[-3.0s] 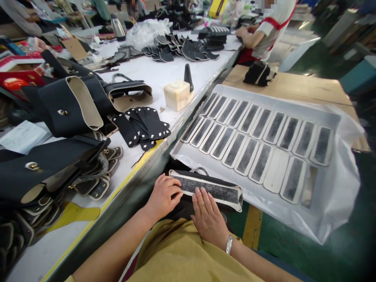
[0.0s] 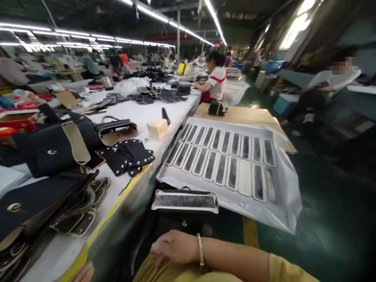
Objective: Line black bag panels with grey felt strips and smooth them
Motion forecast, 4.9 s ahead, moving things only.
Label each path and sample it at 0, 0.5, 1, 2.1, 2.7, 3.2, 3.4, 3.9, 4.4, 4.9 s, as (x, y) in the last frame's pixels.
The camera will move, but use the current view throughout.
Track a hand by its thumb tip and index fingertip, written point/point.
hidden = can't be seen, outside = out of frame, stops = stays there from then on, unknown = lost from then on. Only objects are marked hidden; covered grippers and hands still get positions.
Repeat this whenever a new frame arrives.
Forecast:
yellow forked scraper tool: (130, 232) (222, 200) (234, 209) (223, 199) (222, 195) (228, 207) (249, 214) (243, 235) (235, 219) (233, 221)
right hand: (148, 242)/(146, 258) (225, 197)/(218, 209) (233, 196)/(236, 207) (216, 185)/(219, 193) (210, 186)/(215, 191) (219, 193)/(224, 202) (239, 199)/(246, 212) (238, 223)/(238, 229) (228, 218)/(228, 215) (224, 219)/(224, 216)

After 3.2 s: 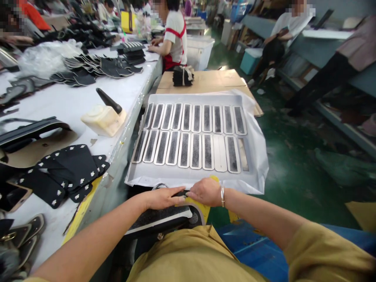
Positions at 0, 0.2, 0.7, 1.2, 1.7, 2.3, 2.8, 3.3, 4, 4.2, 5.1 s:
black handbag body with grey felt base strip: (159, 220) (152, 215) (151, 218) (151, 217) (150, 219) (150, 217) (150, 219) (151, 217) (153, 216) (151, 214) (159, 216)
yellow forked scraper tool: (203, 202) (227, 205) (222, 238) (211, 220) (210, 224) (202, 223) (195, 210) (211, 215) (216, 221) (205, 219) (116, 202)
left hand: (185, 201)/(186, 189) (189, 223)/(182, 188) (188, 217)/(184, 190) (184, 215)/(187, 188) (180, 211)/(192, 194) (187, 239)/(185, 195) (184, 228)/(186, 194) (188, 225)/(181, 189) (191, 220)/(188, 196) (191, 222)/(188, 197) (91, 226)/(117, 208)
right hand: (190, 192)/(198, 197) (213, 188)/(221, 201) (212, 225)/(214, 225) (201, 222)/(203, 215) (197, 224)/(198, 217) (191, 222)/(192, 215) (192, 215)/(194, 213) (204, 209)/(207, 209) (206, 200)/(206, 198) (202, 196)/(202, 194) (126, 194)/(138, 191)

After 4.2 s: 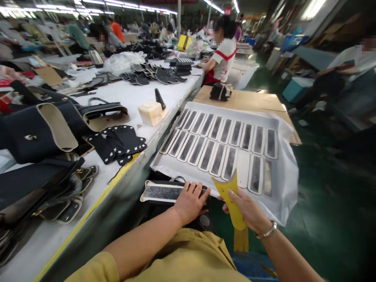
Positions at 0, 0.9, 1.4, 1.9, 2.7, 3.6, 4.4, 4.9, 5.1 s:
black handbag body with grey felt base strip: (175, 194) (174, 195) (173, 195) (177, 193) (173, 186) (167, 196) (172, 191) (174, 193) (179, 192)
yellow forked scraper tool: (232, 201) (172, 174) (154, 175) (153, 173) (165, 182) (163, 224) (158, 221) (164, 221) (157, 223)
left hand: (209, 212)/(211, 191) (134, 183)/(151, 180) (129, 186)/(149, 181) (136, 185)/(148, 184) (146, 181)/(153, 179) (123, 190)/(135, 182) (135, 184)/(151, 178) (154, 205)/(155, 181) (156, 196)/(157, 184)
right hand: (228, 191)/(225, 191) (162, 170)/(170, 172) (139, 175)/(150, 174) (138, 179)/(147, 176) (150, 179)/(158, 181) (153, 214)/(161, 211) (151, 205)/(153, 215) (156, 210)/(159, 221) (150, 212)/(152, 223)

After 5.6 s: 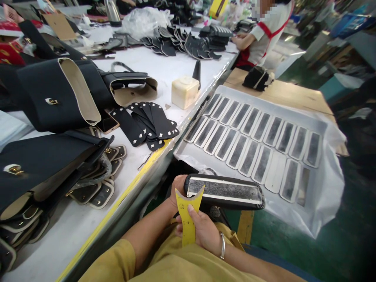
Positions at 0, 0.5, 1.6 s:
black handbag body with grey felt base strip: (225, 193) (225, 190) (234, 192)
yellow forked scraper tool: (189, 218) (189, 214) (201, 212)
left hand: (195, 187)/(191, 185) (173, 176)/(181, 168) (196, 174)/(199, 175)

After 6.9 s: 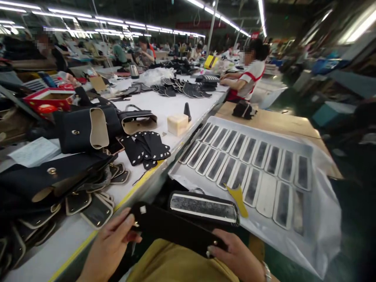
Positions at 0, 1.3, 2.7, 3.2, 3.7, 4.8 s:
black studded base panel: (176, 230) (203, 204) stops
left hand: (131, 219)/(134, 214) (170, 198)/(168, 205) (175, 200)/(167, 207) (178, 201)/(169, 207) (175, 201)/(168, 209) (175, 202)/(168, 206)

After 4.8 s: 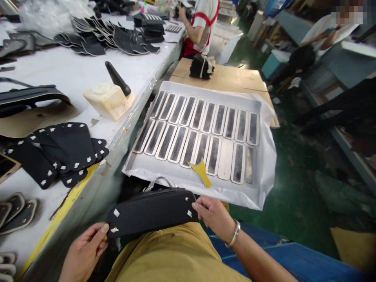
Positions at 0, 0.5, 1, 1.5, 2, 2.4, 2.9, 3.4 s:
black handbag body with grey felt base strip: (153, 193) (153, 193) (153, 193) (153, 193) (153, 193) (139, 232) (131, 235) (117, 241)
black studded base panel: (152, 214) (152, 213) (152, 214) (154, 214) (155, 213) (153, 210) (147, 212) (143, 215)
left hand: (110, 226)/(109, 228) (111, 226)/(109, 227) (112, 226)/(110, 228) (112, 226)/(108, 228) (110, 224)/(110, 229) (107, 221)/(108, 230) (103, 224)/(104, 231) (102, 224)/(104, 232)
right hand: (194, 204)/(197, 214) (194, 203)/(198, 212) (193, 203)/(198, 213) (192, 205)/(198, 213) (192, 203)/(198, 212) (147, 234)/(142, 199) (140, 234)/(136, 200) (127, 236)/(123, 204)

